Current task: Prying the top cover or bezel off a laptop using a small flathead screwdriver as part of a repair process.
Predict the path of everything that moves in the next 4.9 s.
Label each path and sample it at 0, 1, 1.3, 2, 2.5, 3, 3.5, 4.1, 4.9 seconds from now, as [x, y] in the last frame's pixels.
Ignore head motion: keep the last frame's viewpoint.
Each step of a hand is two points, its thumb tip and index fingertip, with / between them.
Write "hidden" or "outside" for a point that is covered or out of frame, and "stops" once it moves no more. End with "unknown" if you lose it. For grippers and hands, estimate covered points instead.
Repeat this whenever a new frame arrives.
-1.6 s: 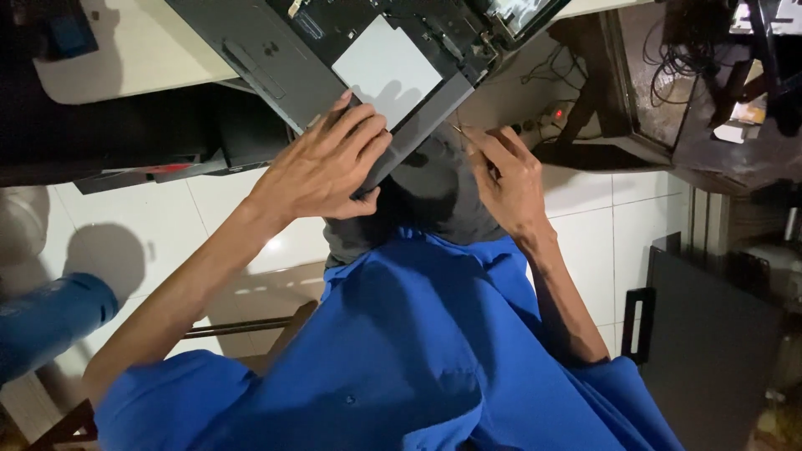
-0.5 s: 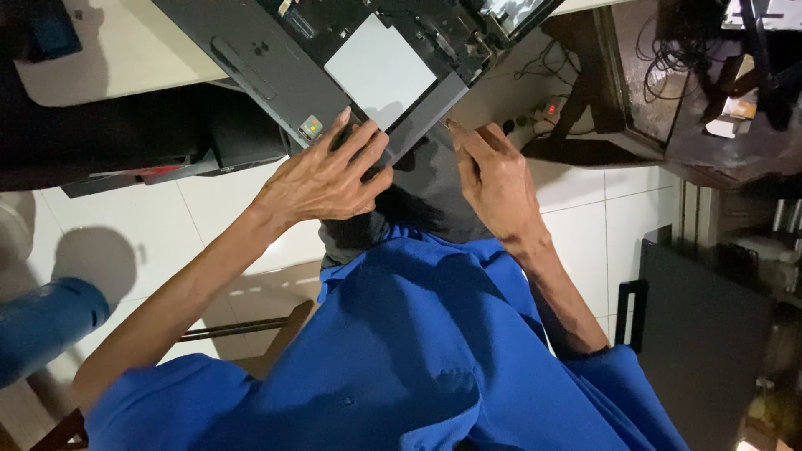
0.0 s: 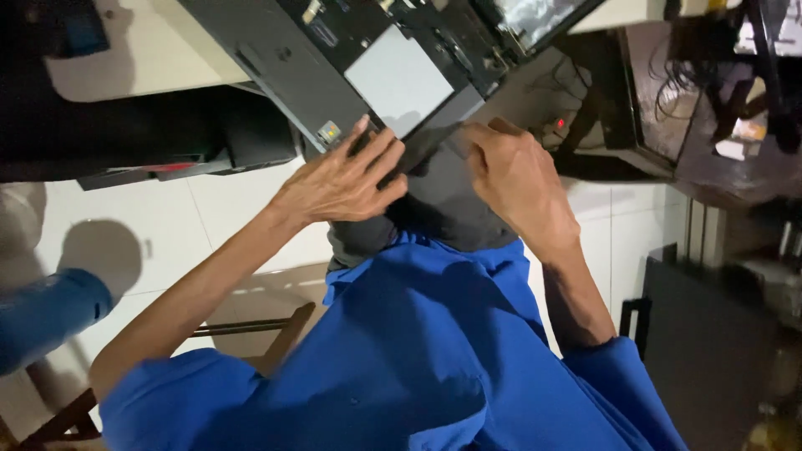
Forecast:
partly disassembled gray laptop: [382, 31] outside outside outside outside outside outside outside outside
small orange-handled flathead screwdriver: [465, 128] [457, 142] [487, 153] [531, 107] [527, 82] [534, 117] [530, 125] [555, 84] [603, 90]
left hand: [390, 188]/[408, 169] [386, 190]/[399, 164] [386, 198]/[390, 166] [435, 45]/[439, 25] [484, 62]/[462, 1] [449, 100]/[443, 96] [259, 93]/[249, 64] [301, 139]/[273, 117] [282, 143]/[267, 103]
right hand: [478, 157]/[467, 153] [473, 170]/[457, 149] [490, 161]/[484, 149] [539, 143]/[526, 106] [528, 99]/[527, 76] [525, 124]/[528, 114] [510, 118]/[511, 121] [553, 75]/[559, 76] outside

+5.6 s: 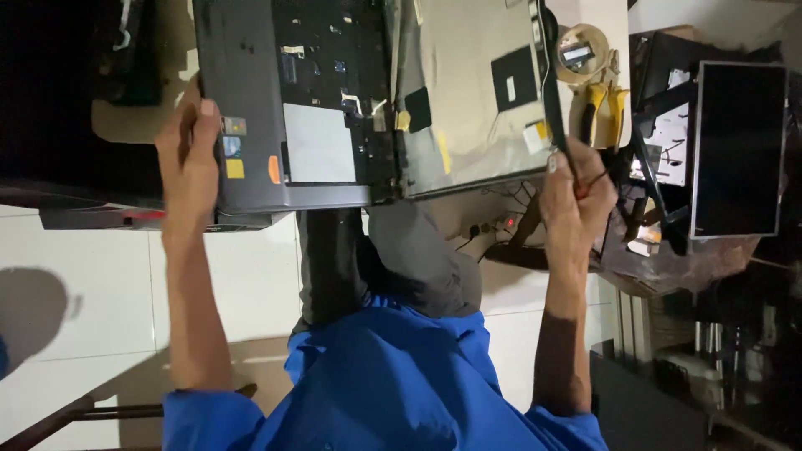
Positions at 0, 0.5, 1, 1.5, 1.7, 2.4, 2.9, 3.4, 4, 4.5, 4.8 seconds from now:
partly disassembled gray laptop: [363, 81] [347, 96] [335, 73] [343, 80] [341, 82] [340, 82] [315, 89] [308, 79] [311, 93] [311, 92] [319, 85]
small orange-handled flathead screwdriver: [586, 187] [521, 231] [483, 229] [479, 229] [478, 230] [482, 223] [494, 186] [308, 172] [315, 169] [321, 172] [334, 176]
left hand: [209, 103]/[227, 116] [165, 29]/[203, 6] [192, 4]/outside [247, 2]/outside [262, 6]/outside [235, 14]/outside [187, 25]/outside [182, 80]/[165, 3] [234, 176]/[193, 53] [271, 161]/[208, 65] [290, 149]/[239, 61]
right hand: [557, 158]/[554, 145] [489, 221]/[491, 207] [476, 178]/[477, 163] [474, 180]/[476, 167] [473, 180]/[476, 166] [473, 179]/[487, 161] [477, 145]/[483, 129] [247, 172]/[214, 121] [258, 169]/[241, 113] [269, 164]/[254, 113] [281, 171]/[272, 121]

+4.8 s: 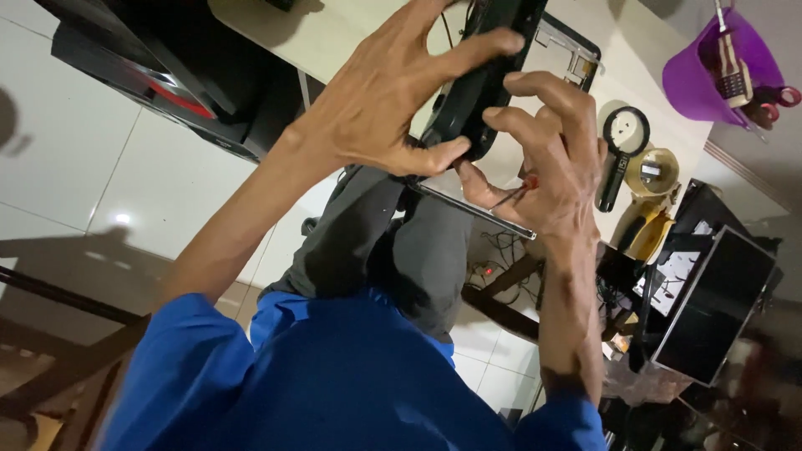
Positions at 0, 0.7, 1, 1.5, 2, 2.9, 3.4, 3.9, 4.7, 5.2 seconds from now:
partly disassembled gray laptop: [489, 88] [500, 84] [495, 79] [531, 89] [547, 78] [528, 91] [522, 97] [527, 100] [510, 104] [507, 105]
small orange-handled flathead screwdriver: [519, 189] [603, 125] [521, 37] [530, 8] [571, 272] hidden hidden hidden [485, 156] [478, 159]
left hand: [471, 139]/[506, 45] [443, 115]/[486, 81] [419, 107]/[478, 74] [427, 110]/[473, 74] [427, 105]/[452, 48] [409, 217]/[405, 174] [432, 247]/[433, 214] [424, 242]/[430, 211] [414, 239]/[427, 214] [414, 239]/[427, 214]
right hand: [463, 156]/[494, 112] [578, 68]/[579, 29] [556, 4]/outside outside [569, 240]/[572, 235] [711, 167]/[701, 169] unknown

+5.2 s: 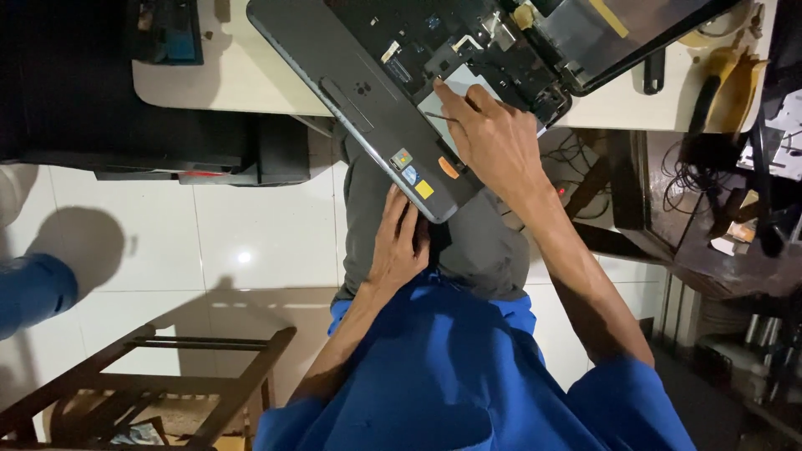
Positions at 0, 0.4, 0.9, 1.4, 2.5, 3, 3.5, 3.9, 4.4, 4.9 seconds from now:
small orange-handled flathead screwdriver: [442, 118] [443, 128] [444, 149] hidden hidden hidden hidden hidden hidden [452, 79]
right hand: [459, 107]/[439, 86] [459, 121]/[442, 114] [447, 149]/[443, 143] [439, 222]/[449, 171] [460, 240]/[458, 231] [451, 229]/[464, 237] [456, 230]/[474, 245] [458, 225]/[479, 245] [438, 237]/[444, 212] [460, 73]/[439, 39]

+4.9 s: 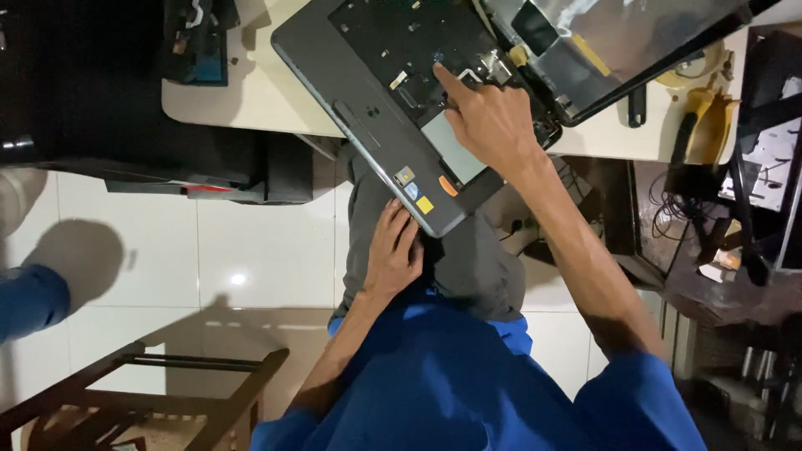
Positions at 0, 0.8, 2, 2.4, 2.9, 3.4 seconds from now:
partly disassembled gray laptop: [457, 56] [459, 59] [470, 66] [469, 69] [449, 99] [496, 101]
small orange-handled flathead screwdriver: [451, 105] [481, 146] [494, 245] [500, 247] [530, 277] [580, 267]
left hand: [415, 234]/[418, 215] [413, 236]/[421, 214] [425, 234]/[431, 214] [435, 229]/[443, 214] [455, 258]/[468, 254] [509, 284]/[512, 267]
right hand: [459, 100]/[441, 70] [476, 138]/[466, 125] [462, 227]/[464, 201] [476, 237]/[477, 195] [494, 268]/[495, 217] [563, 269]/[541, 218]

